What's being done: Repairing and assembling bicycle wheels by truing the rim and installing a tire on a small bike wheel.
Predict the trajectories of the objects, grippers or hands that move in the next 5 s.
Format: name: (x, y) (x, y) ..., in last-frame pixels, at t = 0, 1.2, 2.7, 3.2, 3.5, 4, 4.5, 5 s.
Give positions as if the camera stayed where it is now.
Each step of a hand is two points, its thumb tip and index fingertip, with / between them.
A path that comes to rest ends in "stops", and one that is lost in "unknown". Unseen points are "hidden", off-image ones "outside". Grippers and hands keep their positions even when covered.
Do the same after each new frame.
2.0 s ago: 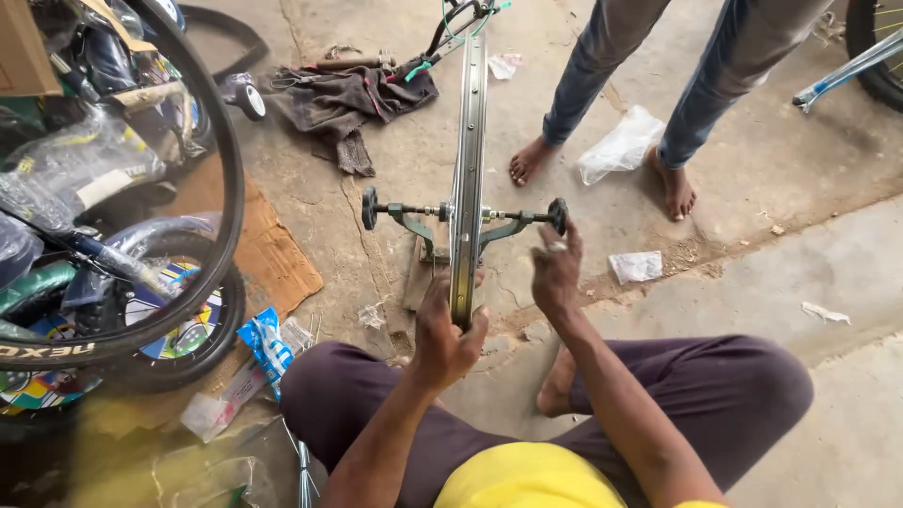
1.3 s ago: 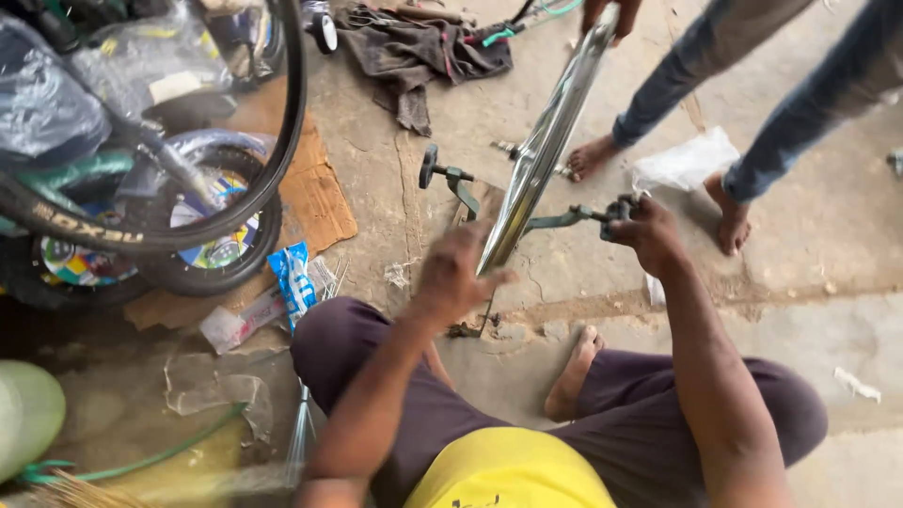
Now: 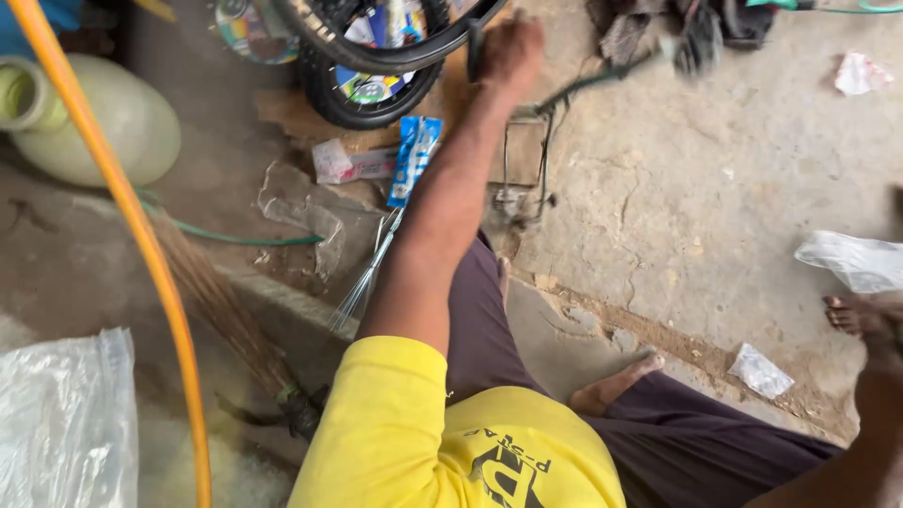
green metal truing stand: (536, 130) (536, 90) stops
left hand: (533, 30)/(528, 36) (418, 319)/(408, 316) (505, 211)/(510, 206) (664, 218)/(659, 191) (771, 50)/(723, 45) outside outside outside
right hand: (876, 324)/(851, 324) (877, 486)/(867, 484) unknown

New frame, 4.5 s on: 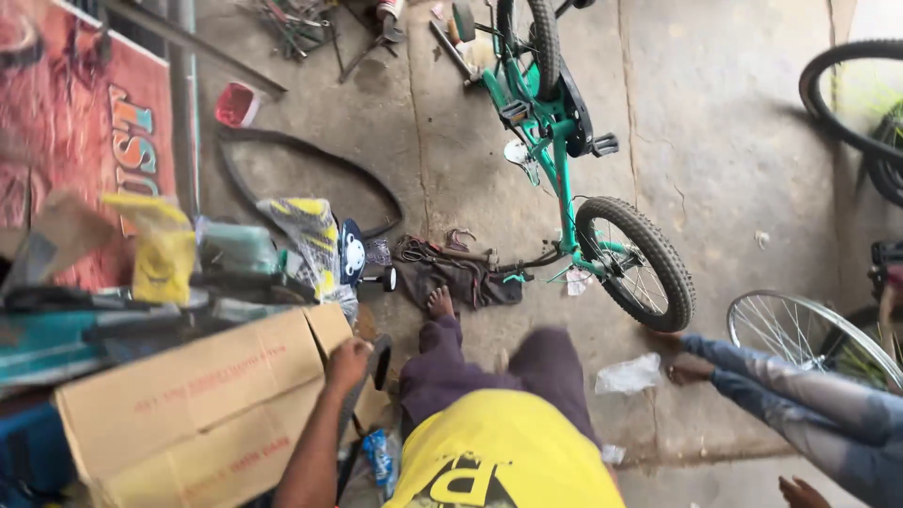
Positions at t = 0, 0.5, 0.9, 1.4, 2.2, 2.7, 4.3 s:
long steel ring spanner: hidden hidden hidden hidden hidden (482, 52) (488, 215)
left hand: (373, 348)/(368, 348) (361, 224)/(356, 224) (348, 133)/(340, 140) outside outside outside (473, 30)/outside
right hand: (586, 480)/(588, 473) (552, 208)/(555, 206) (511, 81)/(509, 86) (507, 17)/(504, 28) (488, 78)/(488, 74) (460, 58)/(459, 51) (475, 215)/(477, 229)

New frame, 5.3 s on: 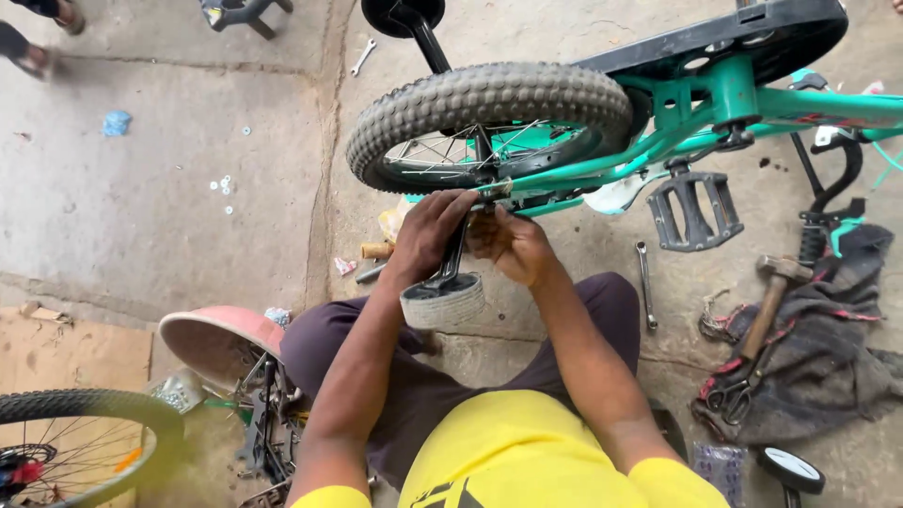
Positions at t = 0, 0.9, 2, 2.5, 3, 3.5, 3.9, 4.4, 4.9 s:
long steel ring spanner: (646, 285) (646, 285) (646, 285) (646, 285) (656, 265) (633, 249) (514, 223) (514, 227) (511, 231)
training wheel with black bracket: (443, 294) (452, 291) (450, 272) (454, 278) (444, 303) (442, 321) (460, 301) (466, 289) (464, 285)
left hand: (461, 223)/(473, 192) (471, 212)/(446, 179) (493, 203)/(465, 158) (492, 202)/(470, 157) (509, 214)/(475, 165) (504, 231)/(472, 173) (510, 233)/(477, 169) (506, 218)/(474, 161) (499, 223)/(477, 163)
right hand: (503, 206)/(474, 220) (494, 214)/(500, 221) (510, 199)/(512, 206) (496, 200)/(491, 215) (651, 271)/(653, 266) (627, 257)/(628, 249) (518, 232)/(501, 237) (520, 230)/(512, 222) (512, 223)/(500, 235)

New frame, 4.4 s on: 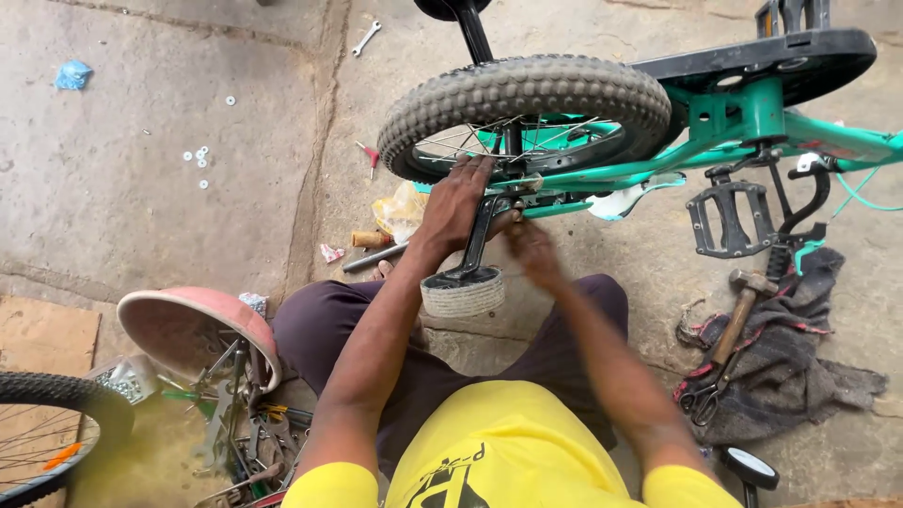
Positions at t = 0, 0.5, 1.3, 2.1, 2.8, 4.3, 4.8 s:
long steel ring spanner: (518, 226) (518, 229) (514, 228) (515, 221) (615, 189) (598, 213) (514, 208)
training wheel with black bracket: (463, 285) (459, 281) (464, 291) (464, 279) (461, 260) (469, 263) (470, 251)
left hand: (514, 216)/(485, 156) (504, 220)/(486, 159) (516, 219)/(489, 161) (518, 215)/(486, 151) (513, 206)/(488, 148) (520, 201)/(494, 137) (486, 171)/(494, 135)
right hand: (518, 229)/(509, 222) (514, 222)/(499, 233) (507, 234)/(499, 228) (512, 225)/(504, 229) (526, 208)/(547, 200) (535, 210)/(555, 209) (526, 184)/(507, 196)

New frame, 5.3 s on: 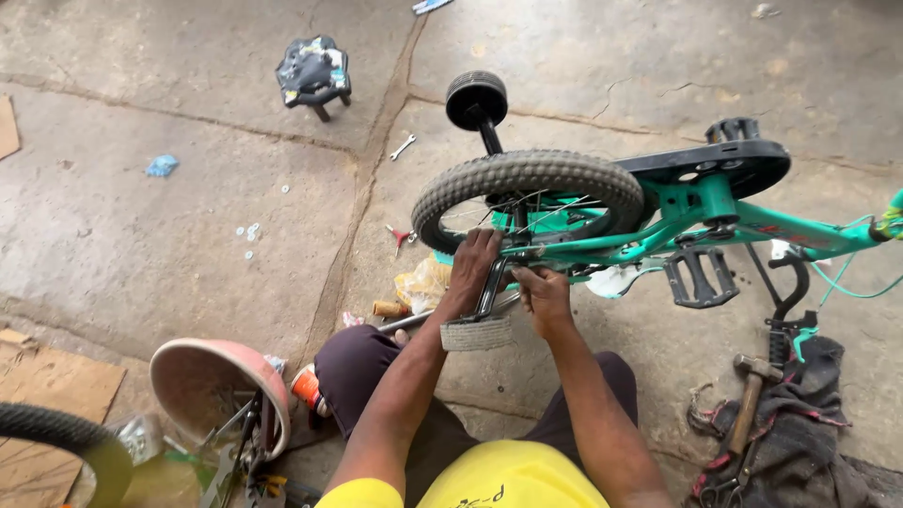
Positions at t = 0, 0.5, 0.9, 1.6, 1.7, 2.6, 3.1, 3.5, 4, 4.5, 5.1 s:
training wheel with black bracket: (477, 327) (483, 327) (479, 331) (477, 333) (476, 334) (480, 328) (483, 329) (486, 330) (477, 336) (472, 346) (478, 334)
left hand: (511, 275)/(502, 233) (513, 276)/(504, 235) (505, 271)/(502, 232) (502, 273)/(502, 235) (508, 280)/(503, 236) (512, 267)/(502, 231) (512, 268)/(505, 230) (503, 261)/(506, 231) (526, 294)/(505, 274) (498, 282)/(504, 276) (523, 271)/(526, 271)
right hand: (521, 270)/(518, 280) (538, 265)/(523, 276) (529, 268)/(516, 279) (526, 273)/(511, 280) (519, 278)/(515, 285) (521, 268)/(518, 276) (529, 264)/(522, 275) (532, 271)/(522, 276) (561, 268)/(558, 265) (564, 254)/(545, 261) (578, 249)/(578, 254)

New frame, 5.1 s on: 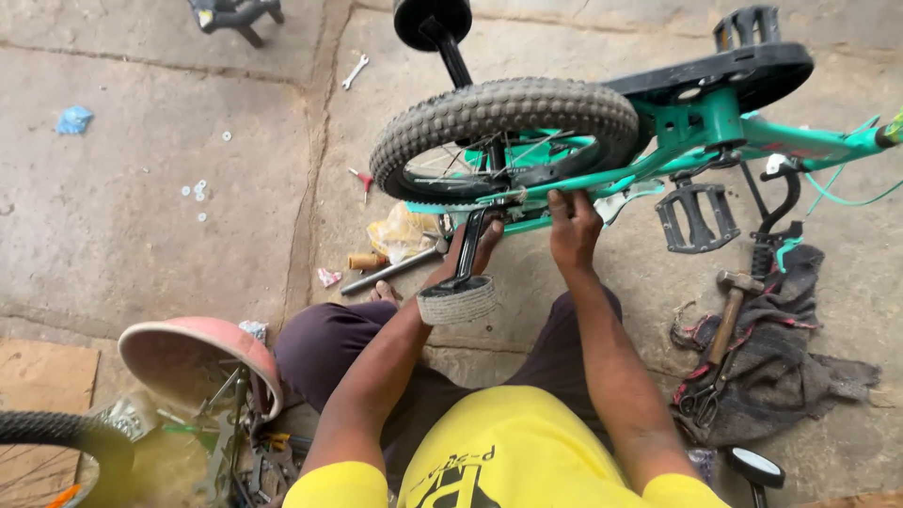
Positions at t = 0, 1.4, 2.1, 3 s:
training wheel with black bracket: (457, 294) (447, 300) (406, 275) (447, 313)
left hand: (499, 223)/(503, 219) (487, 245)/(467, 206) (481, 232)/(479, 216) (440, 307)/(436, 307)
right hand: (558, 192)/(558, 196) (469, 230)/(468, 214) (483, 228)/(478, 236) (464, 226)/(461, 207)

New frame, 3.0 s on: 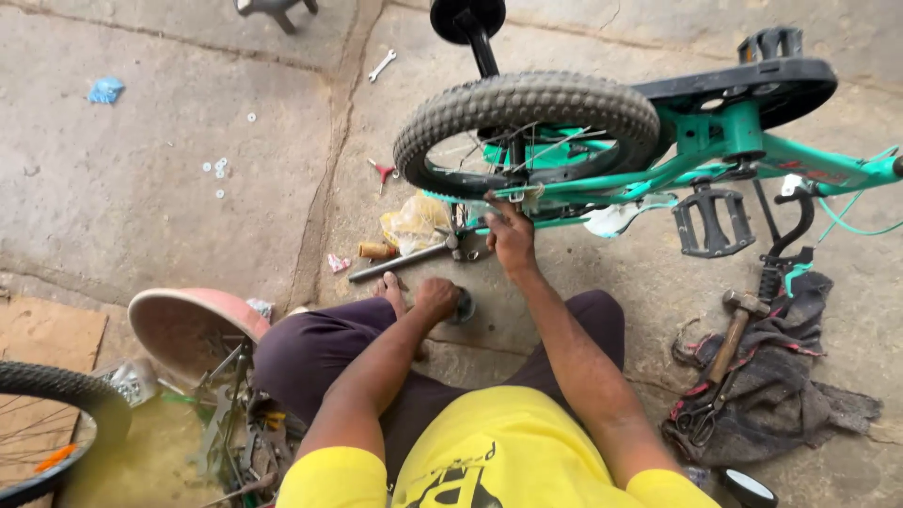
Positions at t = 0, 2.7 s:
left hand: (452, 296)/(448, 296) (442, 149)/(391, 106)
right hand: (488, 215)/(486, 197) (550, 335)/(552, 313)

